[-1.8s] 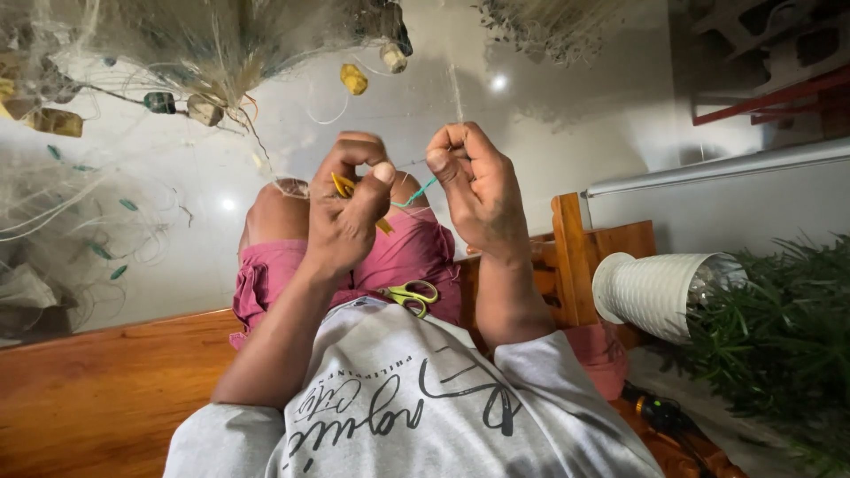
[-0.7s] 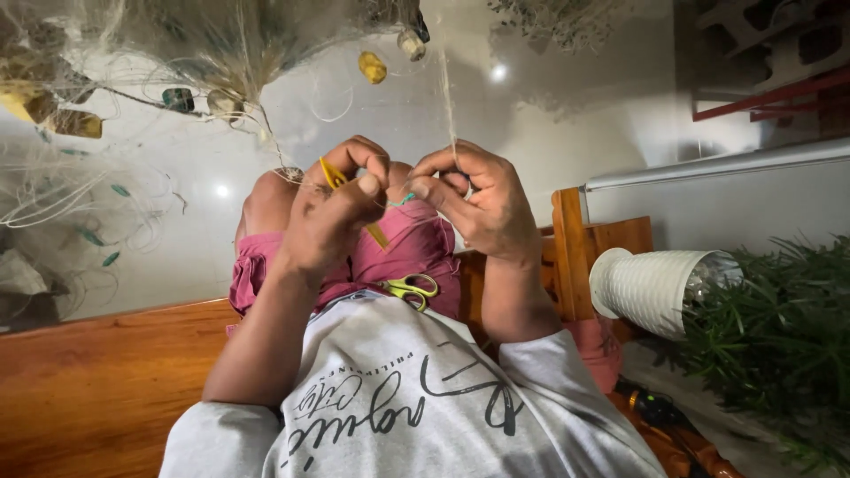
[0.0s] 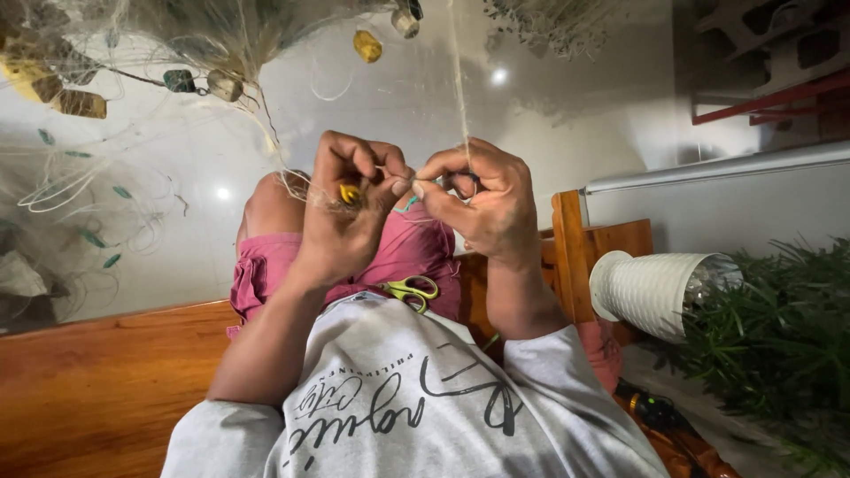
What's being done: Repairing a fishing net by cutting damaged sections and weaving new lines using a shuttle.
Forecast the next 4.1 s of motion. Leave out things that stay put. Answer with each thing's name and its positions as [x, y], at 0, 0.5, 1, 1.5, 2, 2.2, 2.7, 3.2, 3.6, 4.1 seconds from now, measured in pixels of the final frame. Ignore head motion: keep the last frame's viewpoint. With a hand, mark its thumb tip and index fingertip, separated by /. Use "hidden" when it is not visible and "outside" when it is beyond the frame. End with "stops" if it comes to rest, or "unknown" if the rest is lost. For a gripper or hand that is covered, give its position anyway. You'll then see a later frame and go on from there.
yellow netting shuttle: [349, 195] [357, 186] [380, 187] [379, 201] [384, 216] [361, 213] [364, 229] [356, 227] [360, 222] [378, 243]
clear fishing net with green-tipped edge line: [412, 197] [429, 196] [439, 194] [444, 198] [440, 197] [419, 203] [422, 207] [406, 207] [403, 207] [419, 201]
left hand: [406, 182]/[374, 173] [410, 195]/[407, 137] [430, 162]/[433, 161] [435, 187]/[438, 161] [431, 192]/[430, 190] [401, 182]/[402, 177] [402, 196]/[402, 189] [385, 199]/[385, 200] [367, 187]/[370, 186] [414, 230]/[420, 229]
right hand: [419, 189]/[423, 173] [442, 186]/[453, 175] [449, 164]/[451, 158] [462, 168]/[461, 158] [455, 168]/[452, 160] [440, 178]/[438, 172] [452, 175]/[441, 158] [422, 188]/[413, 194] [413, 203]/[410, 206] [459, 169]/[458, 164]

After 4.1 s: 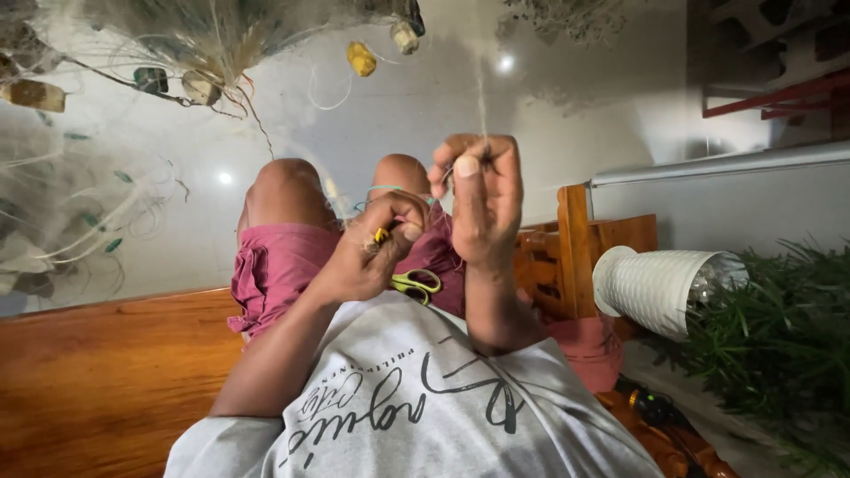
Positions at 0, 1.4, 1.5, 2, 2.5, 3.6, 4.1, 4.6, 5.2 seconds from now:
yellow netting shuttle: [380, 236] [381, 198] [381, 200] [379, 209] [375, 207] [367, 202] [360, 215] [335, 207] [350, 206]
clear fishing net with green-tipped edge line: [422, 194] [424, 189] [428, 185] [423, 185] [422, 180] [418, 201] [400, 193] [400, 191] [400, 199]
left hand: [417, 224]/[423, 223] [415, 169]/[420, 168] [416, 173]/[421, 174] [396, 179]/[406, 177] [386, 183]/[381, 152] [399, 193]/[387, 177] [391, 200]/[379, 186] [361, 190]/[349, 183] [391, 187]/[366, 183]
right hand: [465, 162]/[464, 157] [448, 170]/[469, 165] [454, 167]/[472, 159] [440, 179]/[448, 130] [438, 144]/[432, 139] [424, 148]/[420, 142] [397, 171]/[392, 168] [432, 163]/[427, 174] [432, 163]/[430, 156]

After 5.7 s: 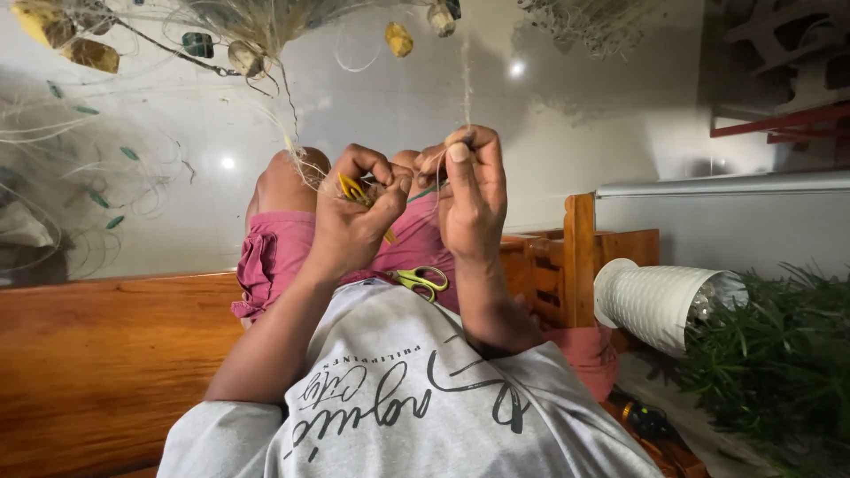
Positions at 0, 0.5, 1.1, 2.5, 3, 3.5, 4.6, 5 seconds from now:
yellow netting shuttle: [361, 199] [351, 205] [359, 211] [338, 211] [330, 209] [322, 212] [343, 213] [335, 218]
clear fishing net with green-tipped edge line: [424, 190] [408, 199] [417, 196] [443, 190] [364, 128] [363, 133] [371, 158] [365, 154]
left hand: [411, 183]/[389, 176] [398, 192]/[376, 191] [406, 205]/[382, 198] [391, 194]/[368, 190] [393, 204]/[370, 192] [375, 196]/[358, 188] [370, 191]/[347, 192] [381, 203]/[355, 200]
right hand: [459, 148]/[454, 141] [410, 171]/[410, 179] [447, 168]/[434, 177] [414, 182]/[480, 128] [395, 178]/[389, 177] [406, 182]/[408, 176] [412, 187]/[411, 192] [404, 204]/[401, 210]

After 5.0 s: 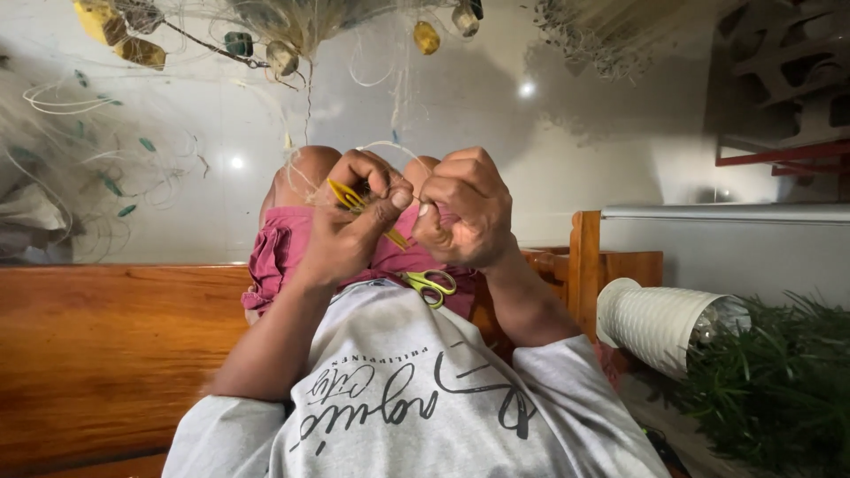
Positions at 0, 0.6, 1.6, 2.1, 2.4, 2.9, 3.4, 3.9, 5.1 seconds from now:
yellow netting shuttle: [361, 208] [357, 212] [357, 208] [346, 206] [337, 200] [349, 205] [354, 174] [367, 197] [365, 195]
clear fishing net with green-tipped edge line: [396, 149] [388, 146] [387, 140] [370, 153] [379, 167] [402, 203] [421, 170] [416, 199] [413, 178]
left hand: [407, 197]/[381, 193] [396, 195]/[379, 178] [384, 187]/[358, 183] [372, 195]/[346, 186] [366, 196]/[349, 183] [327, 156]/[337, 163] [420, 161]/[354, 149] [401, 175]/[357, 167] [406, 174]/[371, 165]
right hand: [429, 199]/[426, 204] [423, 165]/[407, 176] [421, 167]/[420, 166] [473, 116]/[439, 103] [390, 163]/[384, 157] [444, 166]/[447, 172] [432, 165]/[433, 174] [447, 153]/[444, 160] [418, 163]/[422, 161]

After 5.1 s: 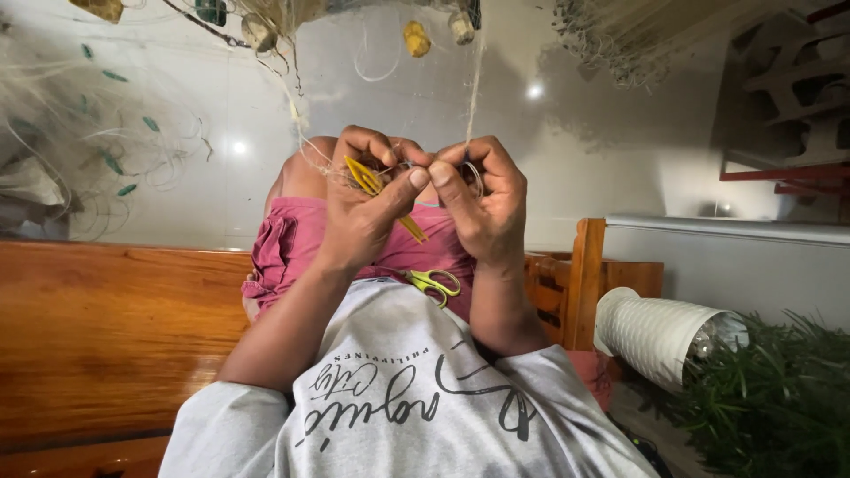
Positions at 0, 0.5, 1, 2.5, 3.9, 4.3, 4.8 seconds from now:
yellow netting shuttle: [380, 194] [385, 203] [401, 221] [411, 212] [423, 201] [419, 186] [423, 205]
clear fishing net with green-tipped edge line: [430, 179] [425, 164] [416, 168] [462, 209] [473, 221] [471, 214] [467, 217]
left hand: [423, 175]/[387, 164] [434, 198]/[402, 177] [426, 202]/[415, 194] [449, 192]/[417, 178] [462, 187]/[443, 184] [464, 193]/[445, 181] [450, 192]/[430, 182]
right hand: [437, 165]/[441, 162] [444, 188]/[438, 180] [439, 189]/[425, 186] [472, 181]/[483, 162] [491, 163]/[488, 172] [474, 197]/[475, 182] [482, 198]/[481, 198]

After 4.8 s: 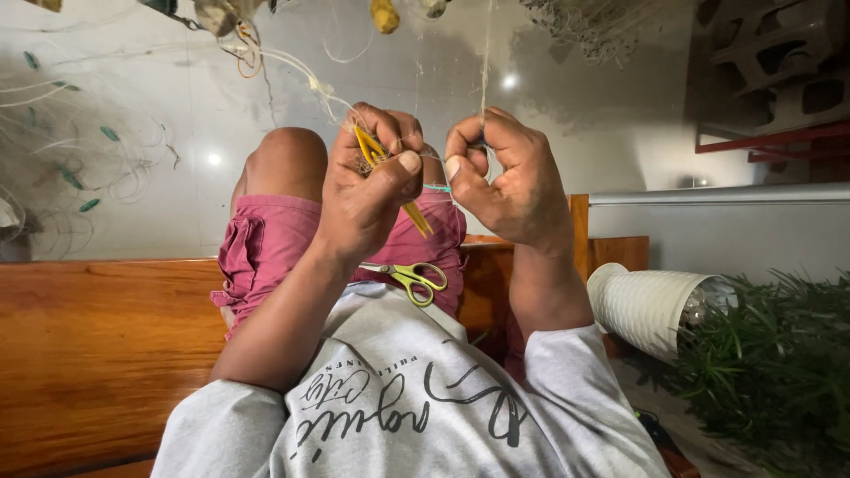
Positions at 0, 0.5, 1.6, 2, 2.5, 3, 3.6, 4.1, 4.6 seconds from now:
yellow netting shuttle: [388, 174] [378, 177] [389, 180] [402, 179] [389, 169] [387, 180] [365, 173] [409, 174] [405, 185]
clear fishing net with green-tipped edge line: [437, 185] [438, 185] [441, 171] [444, 139] [452, 134] [459, 189] [446, 193] [456, 194] [453, 196]
left hand: [416, 157]/[393, 148] [432, 171]/[406, 163] [432, 170]/[392, 158] [436, 162]/[414, 138] [430, 156]/[407, 158] [444, 165]/[417, 164] [421, 150]/[393, 156] [460, 153]/[458, 119] [417, 138]/[422, 135]
right hand: [452, 162]/[451, 162] [450, 151]/[446, 149] [449, 161]/[457, 110] [451, 113]/[449, 103] [473, 106]/[473, 105] [453, 148]/[452, 141] [461, 146]/[457, 149] [457, 149]/[461, 152] [470, 157]/[465, 159]

